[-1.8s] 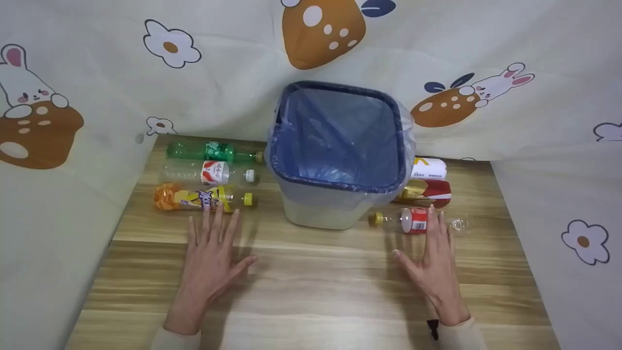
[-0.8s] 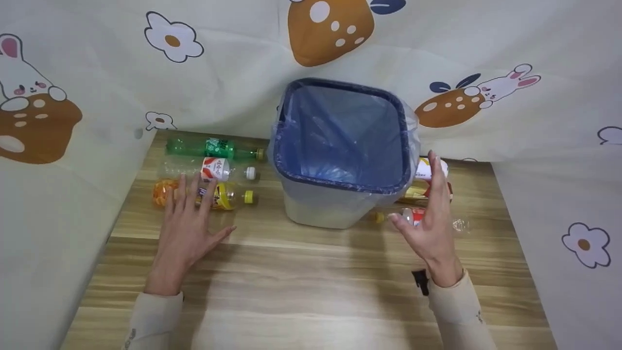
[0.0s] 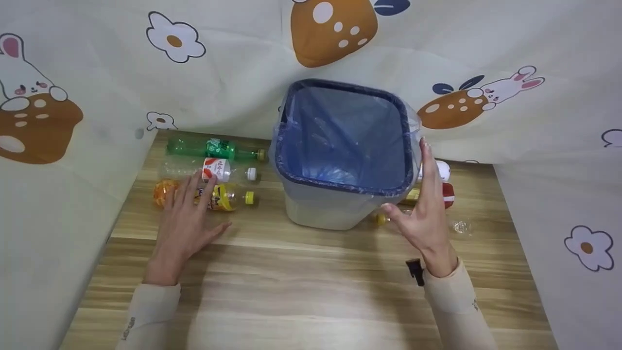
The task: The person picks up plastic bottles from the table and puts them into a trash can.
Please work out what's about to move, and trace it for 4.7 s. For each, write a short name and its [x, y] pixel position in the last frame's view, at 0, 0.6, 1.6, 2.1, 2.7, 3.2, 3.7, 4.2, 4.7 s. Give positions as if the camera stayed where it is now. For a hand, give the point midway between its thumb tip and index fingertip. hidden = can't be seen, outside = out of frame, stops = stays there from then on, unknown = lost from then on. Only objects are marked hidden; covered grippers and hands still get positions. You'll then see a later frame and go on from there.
yellow-capped bottle with orange and yellow label: [205, 195] [205, 195] [205, 195] [207, 202] [207, 206] [211, 205] [213, 198] [211, 189] [209, 162]
left hand: [219, 204] [218, 206] [221, 206] [223, 204] [220, 205] [224, 204] [223, 197] [221, 190] [219, 162]
right hand: [400, 177] [389, 176] [390, 165] stops

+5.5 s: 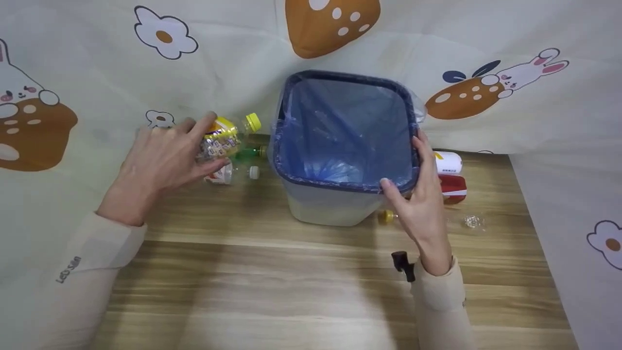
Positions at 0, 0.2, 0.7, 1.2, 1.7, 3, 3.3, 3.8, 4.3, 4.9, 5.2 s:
yellow-capped bottle with orange and yellow label: [206, 145] [206, 134] [211, 116] [243, 105] [270, 101] [353, 106] [358, 110] [342, 172] stops
left hand: [217, 145] [218, 136] [227, 120] [259, 107] [286, 104] [369, 107] [370, 111] [386, 113] unknown

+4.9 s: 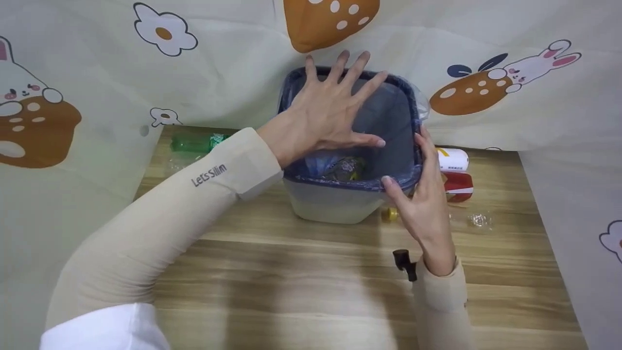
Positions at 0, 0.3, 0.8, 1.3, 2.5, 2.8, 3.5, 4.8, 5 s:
left hand: [380, 109] [364, 110] [321, 113] [284, 116] [244, 139] [243, 149] [235, 157] [223, 171] [225, 173]

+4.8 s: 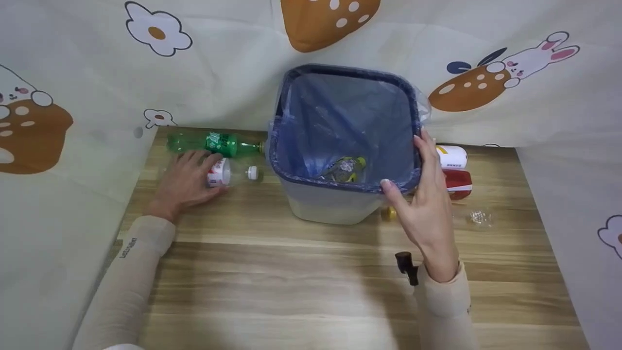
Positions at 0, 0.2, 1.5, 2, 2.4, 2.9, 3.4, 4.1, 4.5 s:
clear bottle with white cap and red-white label: [212, 173] [212, 173] [222, 186] [222, 186] [214, 181] [212, 181] [200, 163] [197, 137] [203, 130]
left hand: [221, 174] [222, 175] [235, 183] [232, 182] [225, 178] [221, 177] [212, 158] [210, 128] [218, 119]

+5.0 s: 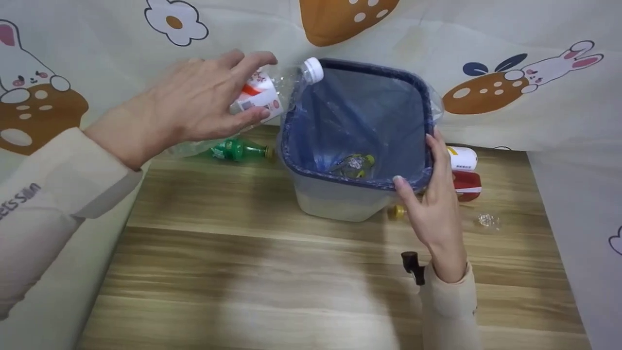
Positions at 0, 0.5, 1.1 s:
clear bottle with white cap and red-white label: [249, 99] [305, 104] [359, 97]
left hand: [267, 91] [323, 97] [375, 85]

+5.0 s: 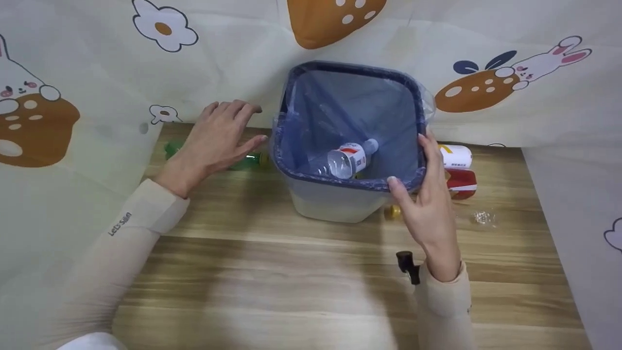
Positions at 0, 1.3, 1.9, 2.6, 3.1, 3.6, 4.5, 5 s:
green bottle with yellow cap: [220, 157] [217, 152] [213, 164] [212, 172] [207, 161] [208, 142] [209, 111] [222, 72]
left hand: [259, 127] [234, 152] [235, 160] [238, 164] [226, 150] [222, 132] [215, 96] [223, 51]

